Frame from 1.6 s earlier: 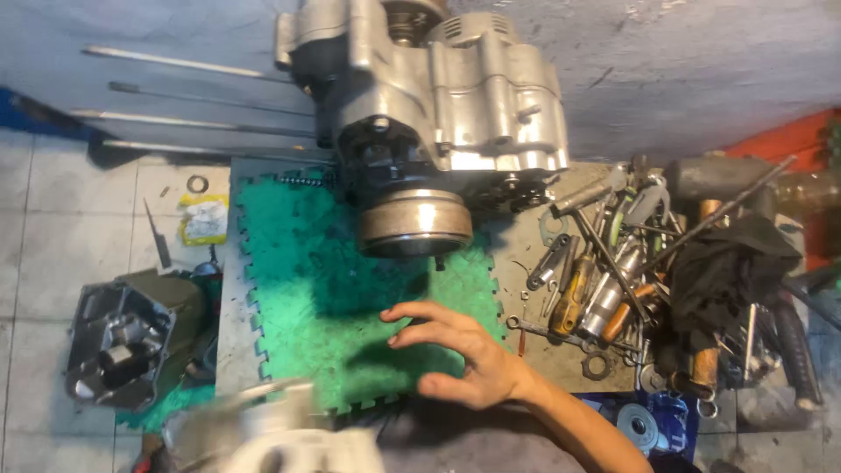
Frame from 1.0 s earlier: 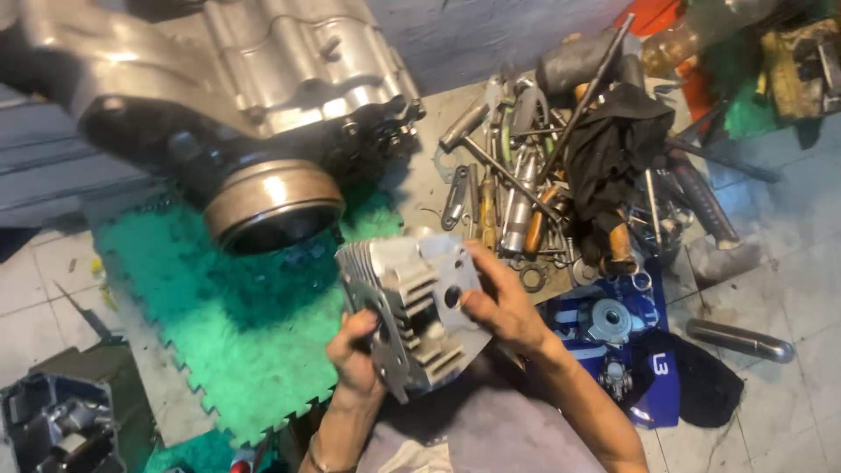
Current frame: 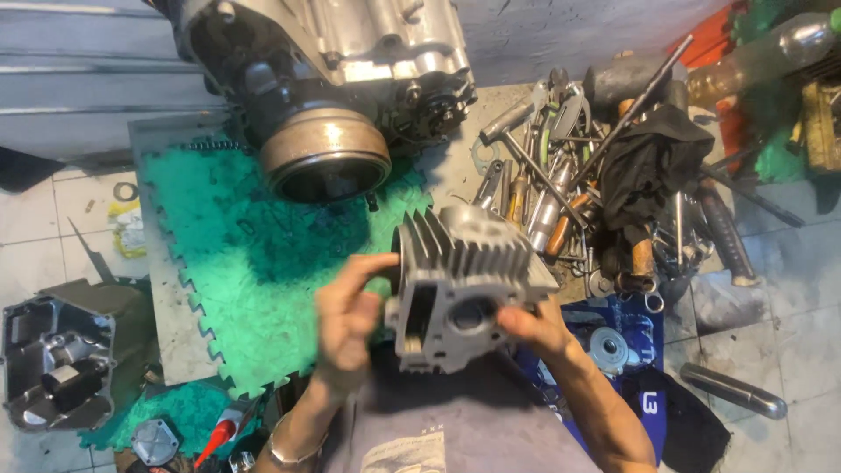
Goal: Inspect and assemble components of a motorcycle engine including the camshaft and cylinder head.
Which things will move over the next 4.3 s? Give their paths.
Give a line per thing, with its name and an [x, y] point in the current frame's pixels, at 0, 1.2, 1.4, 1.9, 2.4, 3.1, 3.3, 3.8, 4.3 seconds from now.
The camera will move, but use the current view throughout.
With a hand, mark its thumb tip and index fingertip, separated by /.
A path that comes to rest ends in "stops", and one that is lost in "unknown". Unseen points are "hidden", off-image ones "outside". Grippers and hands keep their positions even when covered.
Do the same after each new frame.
finned aluminum cylinder head: [463, 292] [415, 276] [409, 275] [399, 258] stops
small round silver disc: hidden [410, 269] [408, 269] [400, 257] [408, 248] [422, 233] [477, 227] [505, 223] [559, 161]
left hand: [376, 289]/[389, 262] [421, 321]/[389, 254] [413, 314]/[389, 258] [352, 298]/[338, 278] [345, 336]/[339, 336] [357, 288]/[346, 283] [457, 256]/[435, 205] [515, 240]/[521, 167] [463, 231]/[462, 189]
right hand: [509, 324]/[482, 284] [464, 255]/[441, 221] [457, 255]/[453, 219] [428, 247]/[417, 240] [402, 277]/[414, 272] [460, 254]/[450, 249] [488, 245]/[473, 242] [512, 261]/[513, 217] [542, 190]/[557, 156]

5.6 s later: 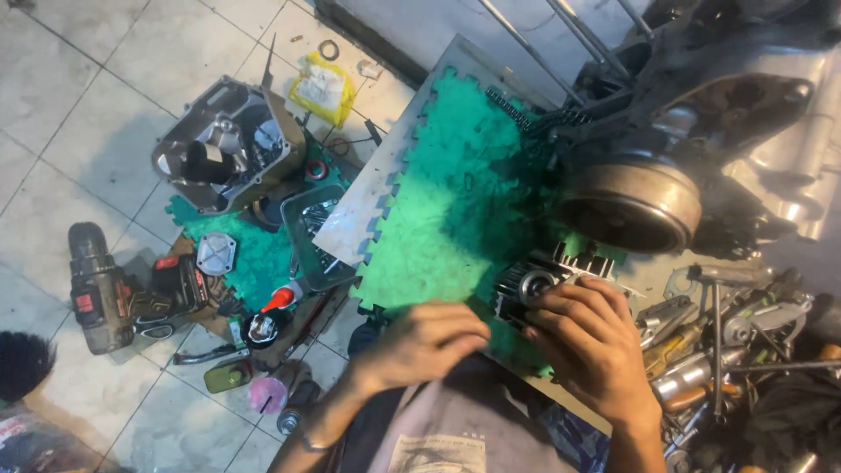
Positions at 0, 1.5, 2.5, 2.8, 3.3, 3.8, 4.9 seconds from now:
finned aluminum cylinder head: [552, 289] [552, 289] [552, 289] [552, 289] [577, 293] [467, 303] [512, 202]
clear plastic tub of bolts and parts: [319, 236] [319, 236] [392, 321] [575, 357] [804, 428] [652, 398] [625, 317]
steel camshaft with bearings: hidden [289, 228] [359, 309] [471, 351] [705, 398] [584, 374] [559, 312]
left hand: [470, 339]/[473, 330] [251, 237]/[257, 213] [316, 303]/[312, 246] [495, 388]/[495, 263] [565, 331]/[661, 276] [465, 338]/[536, 258] [538, 279]/[573, 240]
right hand: [527, 332]/[533, 313] [348, 363]/[349, 348] [449, 406]/[465, 303] [603, 472]/[601, 364] outside/[811, 451] outside/[685, 398] [662, 346]/[684, 320]

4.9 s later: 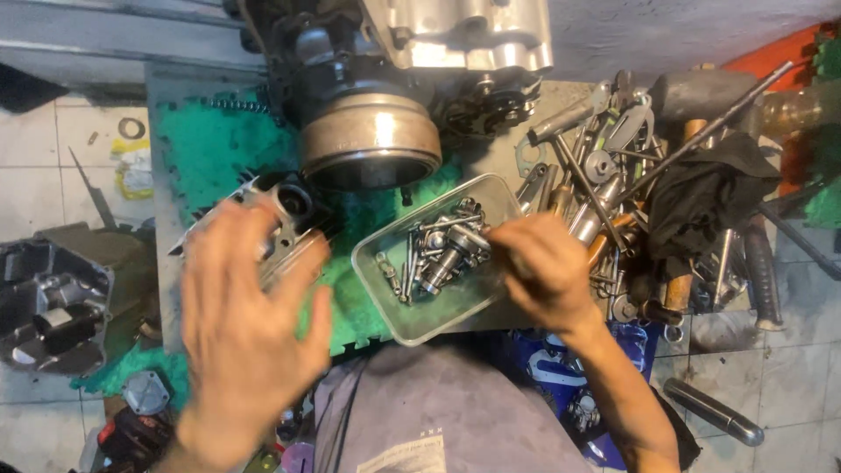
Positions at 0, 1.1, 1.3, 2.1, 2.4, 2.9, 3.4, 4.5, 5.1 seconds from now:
finned aluminum cylinder head: [269, 230] [267, 250] stops
clear plastic tub of bolts and parts: [440, 259] [457, 246] stops
steel camshaft with bearings: [451, 256] [473, 306] [454, 313] [469, 310] [460, 316] [459, 286] [455, 280] [471, 300] [481, 315]
left hand: [326, 290]/[314, 242] [476, 331]/[475, 281] [468, 323]/[470, 285] [452, 331]/[461, 295] [470, 320]/[482, 288] [454, 305]/[451, 263] [462, 310]/[465, 250] [516, 341]/[513, 269] [470, 323]/[502, 302]
right hand: [504, 251]/[498, 220] [455, 359]/[509, 228] [487, 309]/[543, 212] [501, 364]/[519, 295] [463, 310]/[512, 257] [453, 331]/[491, 265] [556, 302]/[532, 191] [496, 299]/[490, 268] [516, 314]/[512, 281]

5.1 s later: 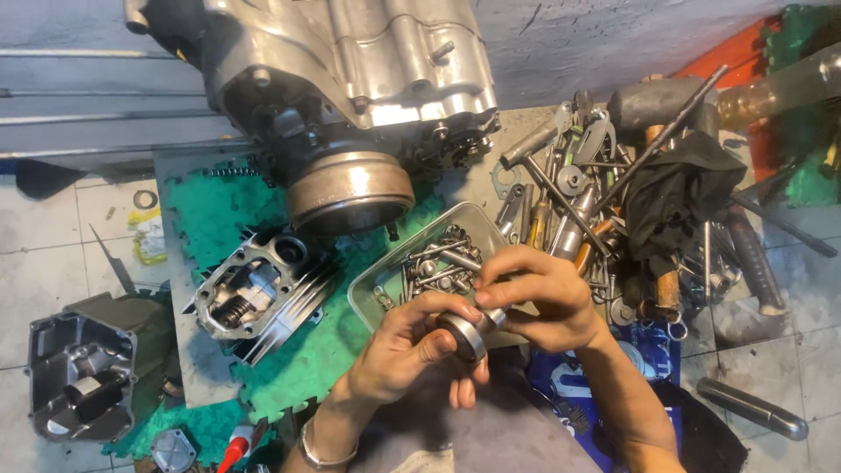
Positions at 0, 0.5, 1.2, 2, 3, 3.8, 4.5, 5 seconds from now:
steel camshaft with bearings: [473, 331] [473, 304] [443, 301] [442, 295] [456, 277] [466, 275] [460, 300] [467, 312]
left hand: [442, 339]/[472, 316] [445, 359]/[460, 292] [424, 279]/[423, 269] [389, 268]/[416, 268] [446, 294]/[455, 247] [456, 316]/[460, 272] [467, 367]/[449, 287] [454, 347]/[435, 325]
right hand: [489, 326]/[481, 295] [499, 317]/[486, 281] [458, 319]/[469, 292] [450, 313]/[463, 295] [482, 283]/[474, 259] [475, 311]/[492, 279] [468, 328]/[481, 323] [483, 333]/[496, 332]

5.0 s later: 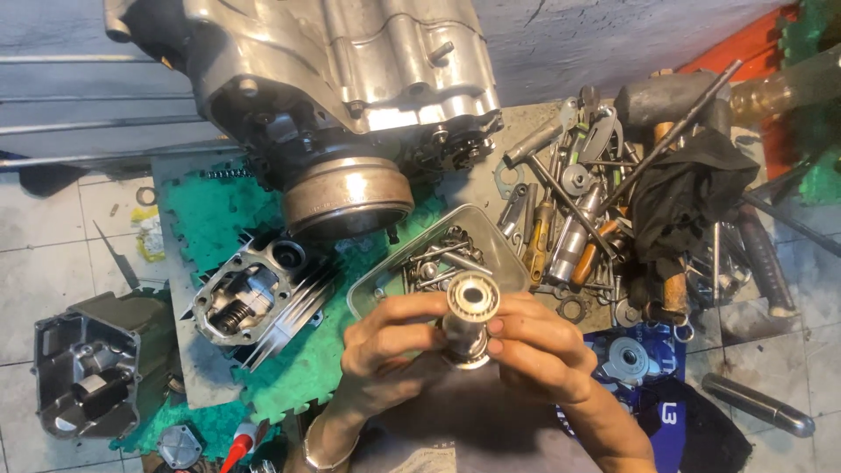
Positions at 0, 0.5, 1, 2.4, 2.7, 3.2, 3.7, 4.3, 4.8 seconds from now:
steel camshaft with bearings: [469, 319] [466, 313] [459, 292] [438, 326] [440, 327] [456, 313] [435, 306] [460, 330] [465, 325]
left hand: [455, 354]/[436, 333] [449, 359]/[438, 340] [463, 353]/[438, 318] [455, 336]/[439, 309] [461, 338]/[430, 304] [466, 329]/[449, 295] [414, 314]/[423, 288] [441, 343]/[457, 309] [449, 340]/[463, 307]
right hand: [485, 341]/[499, 341] [487, 330]/[502, 339] [489, 331]/[501, 327] [473, 334]/[461, 280] [476, 316]/[461, 277] [472, 286]/[458, 268] [476, 344]/[486, 266] [463, 371]/[503, 283] [463, 368]/[486, 304]

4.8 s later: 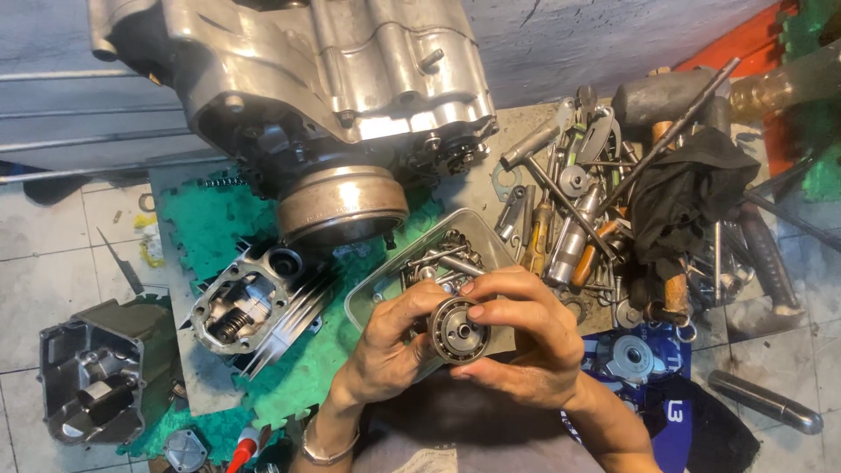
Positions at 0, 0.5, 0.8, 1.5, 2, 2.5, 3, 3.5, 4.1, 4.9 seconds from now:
steel camshaft with bearings: [459, 330] [461, 341] [462, 326] [448, 315] [459, 299] [462, 286] [457, 316] [451, 308] [448, 316] [449, 317]
left hand: [443, 345]/[457, 311] [457, 349]/[464, 314] [463, 349]/[459, 297] [445, 339]/[449, 276] [436, 318]/[439, 300] [457, 303]/[442, 293] [433, 322]/[420, 282] [447, 340]/[441, 275] [447, 352]/[432, 283] [434, 343]/[421, 298]
right hand: [457, 374]/[480, 309] [457, 383]/[489, 327] [463, 372]/[487, 316] [453, 349]/[478, 311] [502, 271]/[505, 256] [477, 302]/[461, 260] [467, 337]/[471, 279] [479, 312]/[460, 247] [481, 311]/[445, 247] [468, 352]/[474, 274]

